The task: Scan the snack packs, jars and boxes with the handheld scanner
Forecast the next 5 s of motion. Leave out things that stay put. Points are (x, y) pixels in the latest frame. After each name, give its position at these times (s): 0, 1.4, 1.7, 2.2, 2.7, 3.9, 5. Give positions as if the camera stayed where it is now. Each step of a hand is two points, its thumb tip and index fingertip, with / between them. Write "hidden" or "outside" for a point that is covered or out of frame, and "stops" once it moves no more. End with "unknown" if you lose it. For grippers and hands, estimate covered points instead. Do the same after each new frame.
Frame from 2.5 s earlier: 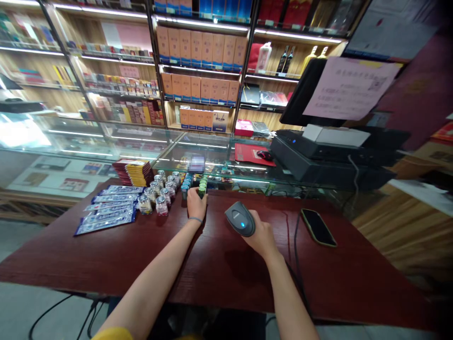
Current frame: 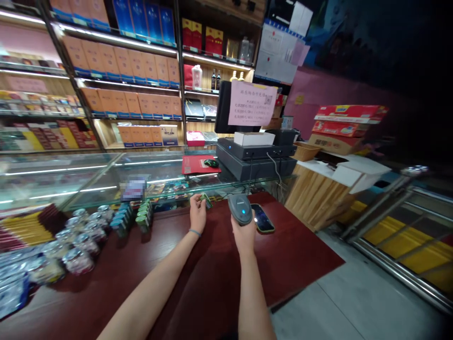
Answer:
gray handheld barcode scanner: (240, 209) (167, 262) (177, 249) (184, 242) (187, 239) (194, 233) (184, 235)
small green snack pack: (206, 201) (118, 240) (122, 235) (137, 234) (140, 230) (128, 239) (139, 230)
left hand: (204, 200)/(201, 196) (115, 232)/(119, 223) (131, 236)/(123, 224) (143, 235)/(135, 227) (146, 233)/(139, 223) (135, 255)/(140, 252) (145, 233)/(137, 223)
right hand: (232, 216)/(240, 210) (177, 271)/(169, 254) (182, 258)/(179, 242) (185, 251)/(186, 235) (187, 248)/(189, 234) (191, 244)/(196, 231) (185, 244)/(188, 232)

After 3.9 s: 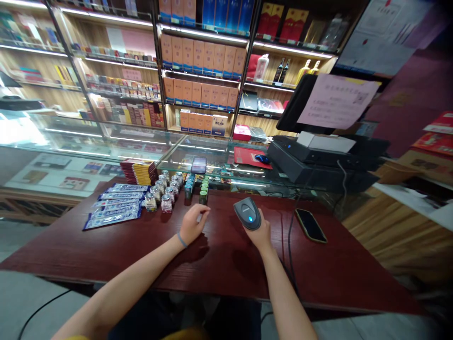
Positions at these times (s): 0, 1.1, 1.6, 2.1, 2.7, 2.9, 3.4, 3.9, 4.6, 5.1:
gray handheld barcode scanner: (247, 213) (239, 212) (242, 215) (249, 213) (259, 211) (274, 207) (304, 212) (306, 213) (304, 212) (290, 208)
small green snack pack: (203, 199) (203, 197) (202, 194) (201, 195) (226, 192) (247, 191) (264, 190) stops
left hand: (207, 212)/(209, 211) (206, 201)/(202, 191) (201, 193)/(197, 183) (200, 195)/(201, 187) (228, 192)/(224, 186) (249, 191)/(242, 186) (267, 194)/(263, 188) (266, 192)/(264, 188) (265, 193)/(264, 187) (246, 191)/(243, 184)

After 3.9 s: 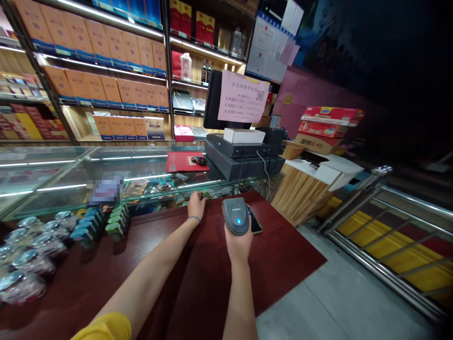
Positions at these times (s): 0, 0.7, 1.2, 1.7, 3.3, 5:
gray handheld barcode scanner: (236, 215) (235, 214) (222, 214) (185, 228) (146, 274) (229, 217)
small green snack pack: (115, 231) (115, 231) (115, 231) (115, 231) (106, 241) (202, 202)
left hand: (205, 198)/(202, 194) (203, 200)/(201, 193) (171, 211)/(167, 202) (102, 238)/(96, 229) (100, 235)/(112, 223) (205, 205)/(201, 201)
right hand: (226, 221)/(238, 213) (225, 221)/(237, 212) (210, 224)/(221, 216) (179, 242)/(187, 229) (158, 281)/(152, 263) (218, 223)/(230, 212)

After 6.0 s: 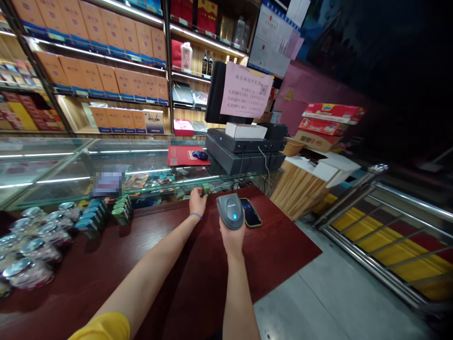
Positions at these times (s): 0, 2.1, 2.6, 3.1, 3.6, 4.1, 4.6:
gray handheld barcode scanner: (231, 211) (168, 242) (180, 233) (192, 224) (203, 215) (230, 210) (231, 210)
small green snack pack: (120, 216) (122, 230) (108, 233) (113, 233) (155, 218) (200, 203) (206, 194)
left hand: (206, 195)/(202, 190) (121, 224)/(125, 212) (114, 221)/(124, 213) (122, 224)/(128, 213) (161, 217)/(156, 208) (201, 205)/(198, 199) (207, 198)/(206, 191)
right hand: (218, 217)/(232, 205) (173, 251)/(172, 234) unknown

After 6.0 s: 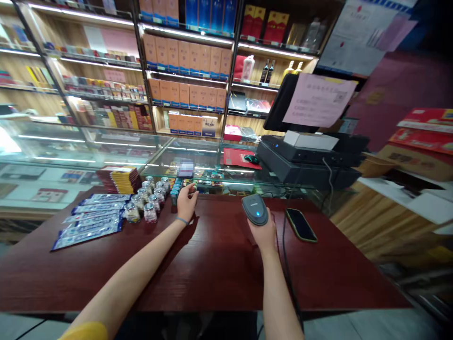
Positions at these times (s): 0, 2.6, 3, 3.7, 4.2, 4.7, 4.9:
gray handheld barcode scanner: (255, 210) hidden (273, 208) (291, 213) (290, 213) (285, 212) (275, 210)
small green snack pack: (193, 190) (202, 199) (234, 199) (259, 199) stops
left hand: (198, 192)/(196, 184) (203, 199)/(199, 195) (238, 201)/(232, 197) (262, 203)/(258, 199) (259, 202)/(255, 199) (244, 199)/(240, 192) (219, 194)/(217, 189)

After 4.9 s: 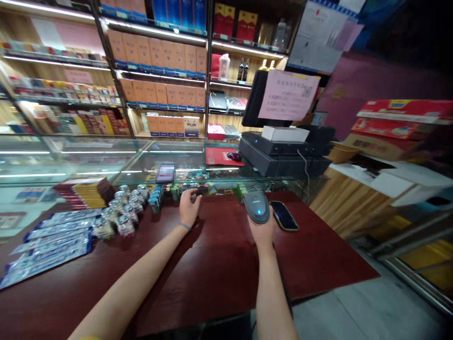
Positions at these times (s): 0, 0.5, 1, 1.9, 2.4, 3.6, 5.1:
gray handheld barcode scanner: (256, 206) (221, 213) (217, 214) hidden hidden (268, 207) (261, 208)
small green snack pack: (175, 194) (175, 194) (175, 194) (175, 204) (178, 203) (244, 203) (244, 200)
left hand: (201, 196)/(198, 191) (179, 199)/(172, 187) (177, 198)/(176, 188) (175, 200)/(176, 192) (176, 199)/(176, 193) (244, 207)/(241, 202) (217, 199)/(213, 192)
right hand: (250, 213)/(258, 207) (221, 220)/(226, 210) (218, 221)/(221, 212) unknown

